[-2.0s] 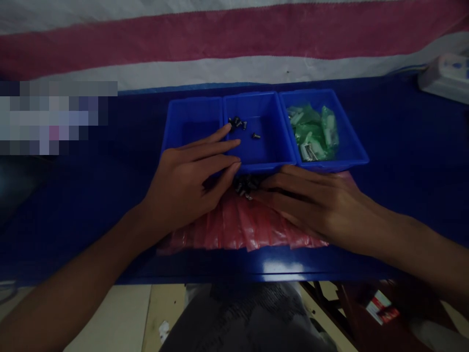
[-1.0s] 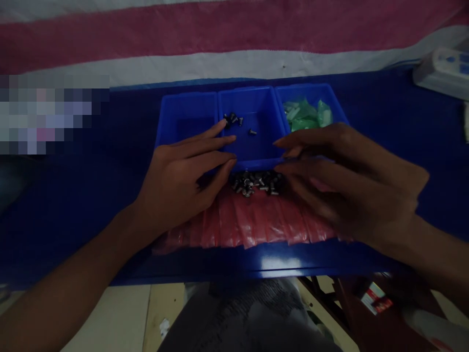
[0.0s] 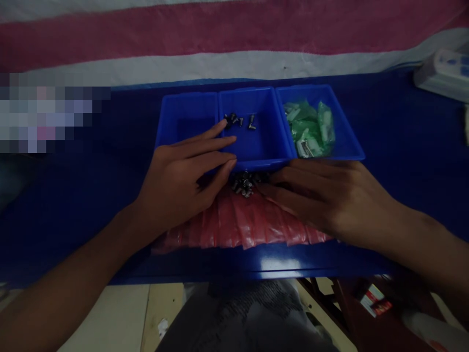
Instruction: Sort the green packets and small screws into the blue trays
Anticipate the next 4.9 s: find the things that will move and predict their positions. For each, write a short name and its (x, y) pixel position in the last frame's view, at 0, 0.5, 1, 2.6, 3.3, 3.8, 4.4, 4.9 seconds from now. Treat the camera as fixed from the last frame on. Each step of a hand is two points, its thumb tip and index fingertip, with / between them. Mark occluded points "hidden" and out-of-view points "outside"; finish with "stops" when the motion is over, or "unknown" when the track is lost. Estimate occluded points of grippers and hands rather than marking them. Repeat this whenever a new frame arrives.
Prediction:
right hand: (275, 191)/(267, 196) (277, 192)/(271, 203) (278, 194)/(277, 196) (277, 194)/(257, 192) (291, 190)/(269, 186) (278, 196)/(273, 198) (272, 208)/(271, 207) (271, 203)/(245, 199)

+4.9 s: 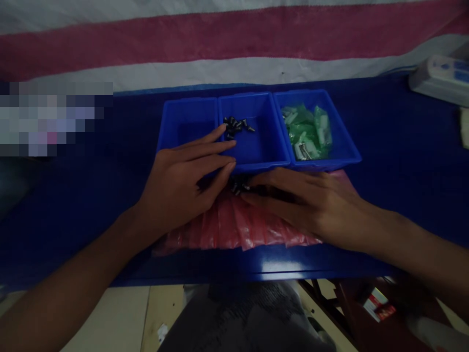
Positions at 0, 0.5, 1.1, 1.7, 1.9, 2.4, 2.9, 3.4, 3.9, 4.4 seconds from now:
small black screw: hidden hidden hidden (291, 173) (242, 151) hidden hidden hidden hidden hidden
right hand: (270, 205)/(245, 200) (267, 202)/(253, 207) unknown

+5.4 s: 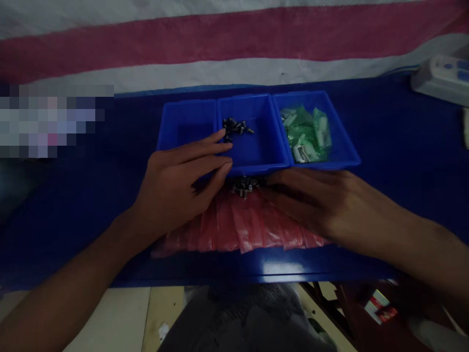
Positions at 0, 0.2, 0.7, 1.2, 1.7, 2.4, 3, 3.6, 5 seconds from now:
small black screw: hidden hidden hidden hidden hidden hidden (251, 167) (237, 153) (237, 153)
right hand: (279, 197)/(268, 202) (276, 197)/(270, 205) (281, 204)/(278, 215) (266, 205)/(269, 204) (268, 198)/(256, 199) (272, 197)/(257, 205) (290, 170)/(263, 139) (266, 196)/(256, 202) (266, 210)/(262, 219)

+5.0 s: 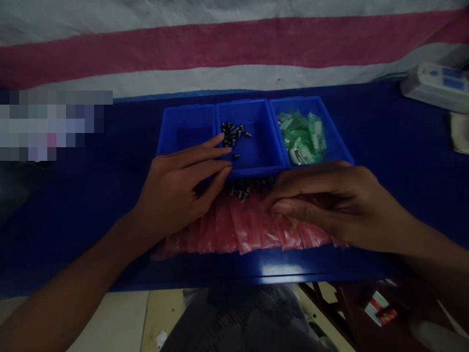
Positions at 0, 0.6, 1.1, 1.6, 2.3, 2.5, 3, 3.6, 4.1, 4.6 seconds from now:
small black screw: (273, 208) (260, 175) (248, 146) (248, 146) (248, 146) (248, 146) hidden hidden hidden hidden
small black screw: hidden hidden hidden (264, 178) (268, 153) (263, 155) (253, 160) (253, 160) hidden hidden
right hand: (265, 212)/(262, 221) (297, 176)/(294, 85) (258, 197)/(250, 202) (269, 180)/(268, 184) (290, 158)/(270, 137) (279, 193)/(261, 197) (278, 200)/(260, 200) (263, 217)/(271, 215) (276, 185)/(268, 192) (279, 185)/(276, 195)

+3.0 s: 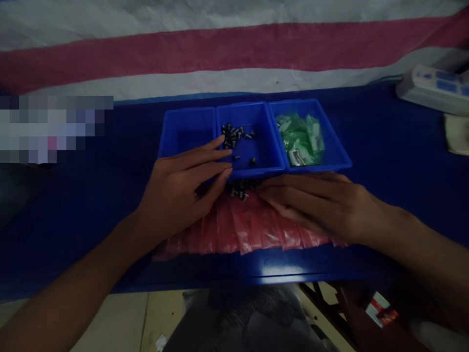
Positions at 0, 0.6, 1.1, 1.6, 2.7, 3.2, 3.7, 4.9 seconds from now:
small black screw: hidden hidden hidden hidden (267, 198) (262, 149) hidden hidden
right hand: (278, 200)/(261, 201) (264, 217)/(272, 215) (276, 186)/(268, 193) (279, 186)/(275, 195) (267, 205)/(262, 202) (291, 165)/(268, 140) (263, 198)/(263, 203) unknown

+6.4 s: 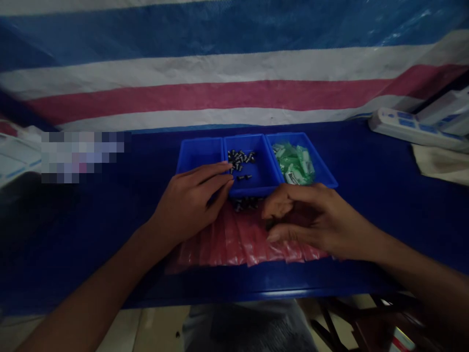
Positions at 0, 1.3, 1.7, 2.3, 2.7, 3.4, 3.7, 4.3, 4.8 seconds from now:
right hand: (259, 231)/(267, 225) (254, 215)/(245, 215) (261, 204)/(262, 212) (265, 218)/(259, 211) (262, 204)/(259, 202) (258, 208)/(246, 208) (251, 214)/(244, 223) (272, 183)/(257, 180) (259, 217)/(254, 221)

